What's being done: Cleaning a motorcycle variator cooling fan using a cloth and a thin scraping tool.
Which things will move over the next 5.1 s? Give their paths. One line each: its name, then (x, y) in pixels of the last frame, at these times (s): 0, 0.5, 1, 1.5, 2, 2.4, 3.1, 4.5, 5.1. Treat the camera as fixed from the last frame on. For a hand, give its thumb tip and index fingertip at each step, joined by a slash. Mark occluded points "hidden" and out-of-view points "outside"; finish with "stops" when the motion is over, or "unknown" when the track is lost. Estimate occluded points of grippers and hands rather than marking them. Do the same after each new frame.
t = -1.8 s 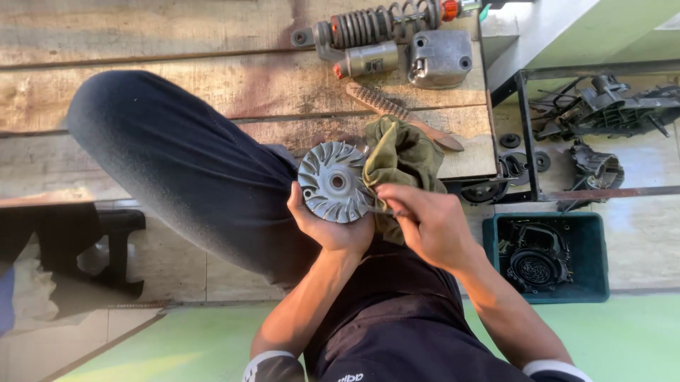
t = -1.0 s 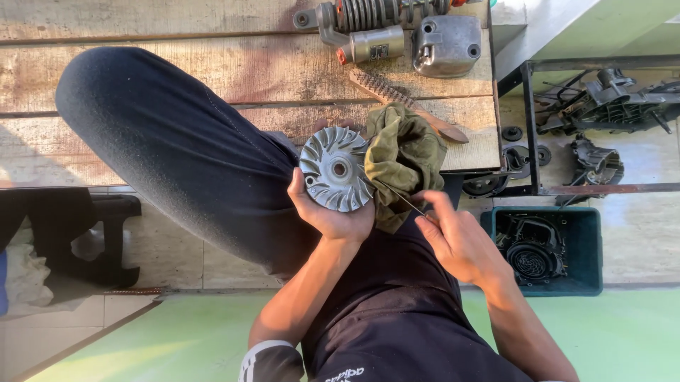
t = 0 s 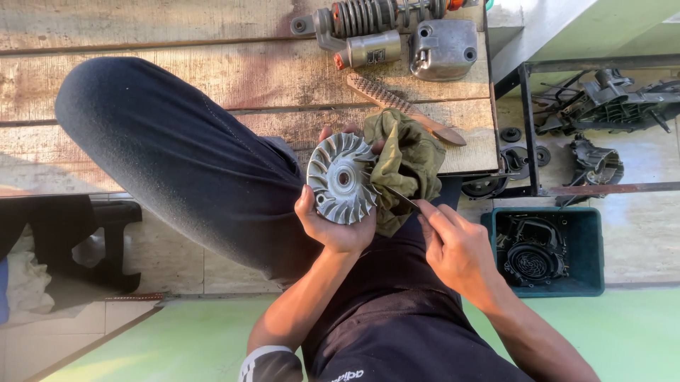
olive green cloth: (405, 166) (406, 172) (408, 164) (412, 166) (412, 163) (406, 147) (405, 163) (429, 159) (427, 163)
small knife with brown handle: (416, 206) (410, 221) (419, 202) (397, 202) (455, 156) (411, 163) (407, 200) (408, 200) (421, 193)
left hand: (302, 189)/(321, 125) (301, 200)/(318, 134) (297, 193)/(316, 127) (300, 190)/(320, 148) (297, 177)/(316, 136) (293, 171)/(314, 137) (298, 172)/(315, 135) (291, 183)/(311, 136) (287, 180)/(326, 133)
right hand: (421, 214)/(414, 201) (417, 227)/(404, 227) (420, 211)/(416, 196) (405, 213)/(394, 212) (425, 172)/(433, 187) (383, 179)/(392, 168) (419, 213)/(405, 202) (389, 192)/(386, 191) (431, 195)/(416, 195)

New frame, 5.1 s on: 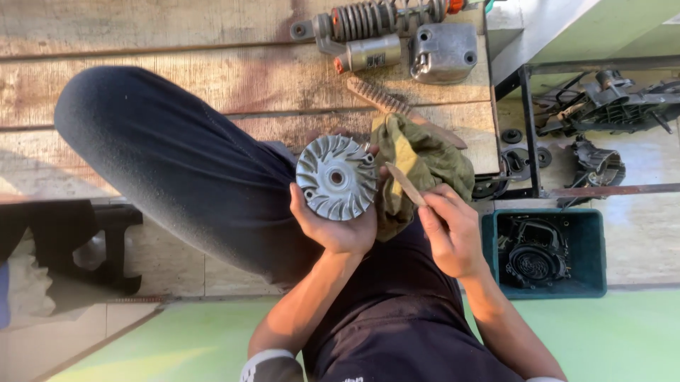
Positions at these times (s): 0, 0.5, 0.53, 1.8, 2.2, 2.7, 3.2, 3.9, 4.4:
small knife with brown handle: (416, 197) (407, 212) (406, 212) (420, 175) (390, 206) (390, 190) (396, 198) (380, 194) (389, 196)
left hand: (283, 187)/(322, 139) (294, 174)/(313, 142) (294, 175)/(313, 142) (290, 184)/(312, 140) (289, 177)/(312, 142) (302, 169)/(326, 137) (309, 166)/(325, 135) (306, 169)/(320, 140) (298, 167)/(316, 142)
right hand: (426, 200)/(412, 200) (413, 215)/(407, 218) (412, 215)/(407, 216) (391, 186)/(406, 200) (380, 200)/(372, 185) (385, 202)/(377, 186) (384, 202)/(376, 188) (372, 200)/(373, 186) (380, 205)/(375, 189)

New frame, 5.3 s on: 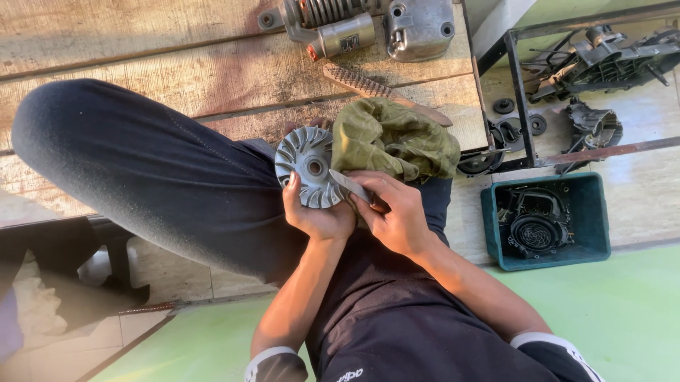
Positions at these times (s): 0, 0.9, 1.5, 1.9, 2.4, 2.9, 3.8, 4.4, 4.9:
round finned metal variator fan: (313, 168) (311, 165) (314, 165) (320, 164) (328, 161) (334, 162) (320, 159) stops
olive green cloth: (393, 143) (402, 146) (398, 139) (400, 140) (403, 151) (411, 152) (406, 157) (400, 147) (406, 156)
small knife with brown handle: (360, 192) (401, 174) (434, 148) (395, 156) (431, 158) (438, 171) (465, 186) (407, 147) (435, 210)
left hand: (281, 162)/(295, 129) (289, 180)/(299, 145) (287, 179)/(294, 141) (295, 179)/(304, 144) (294, 165)/(320, 125) (305, 171)/(318, 134) (298, 165)/(320, 129) (306, 176)/(320, 144) (303, 169)/(327, 137)
right hand: (350, 192)/(350, 182) (376, 187)/(375, 181) (392, 160)/(402, 159) (366, 160)/(378, 151) (431, 174)/(411, 158) (398, 179)/(411, 170) (426, 204)/(439, 193) (398, 160)/(395, 159) (447, 215)/(440, 214)

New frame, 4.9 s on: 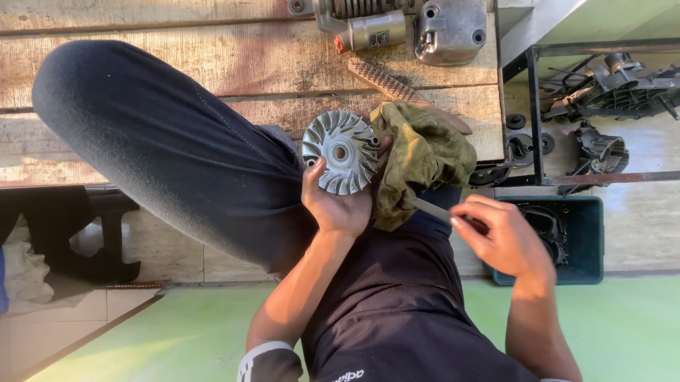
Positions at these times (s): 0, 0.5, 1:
round finned metal variator fan: (340, 152) (354, 159) (349, 156)
small knife with brown handle: (446, 215) (409, 202) (421, 187)
left hand: (319, 158)/(347, 128) (339, 177)/(345, 136) (336, 173)/(339, 126)
right hand: (458, 222)/(450, 221) (388, 207)/(417, 215) (411, 197)/(420, 201)

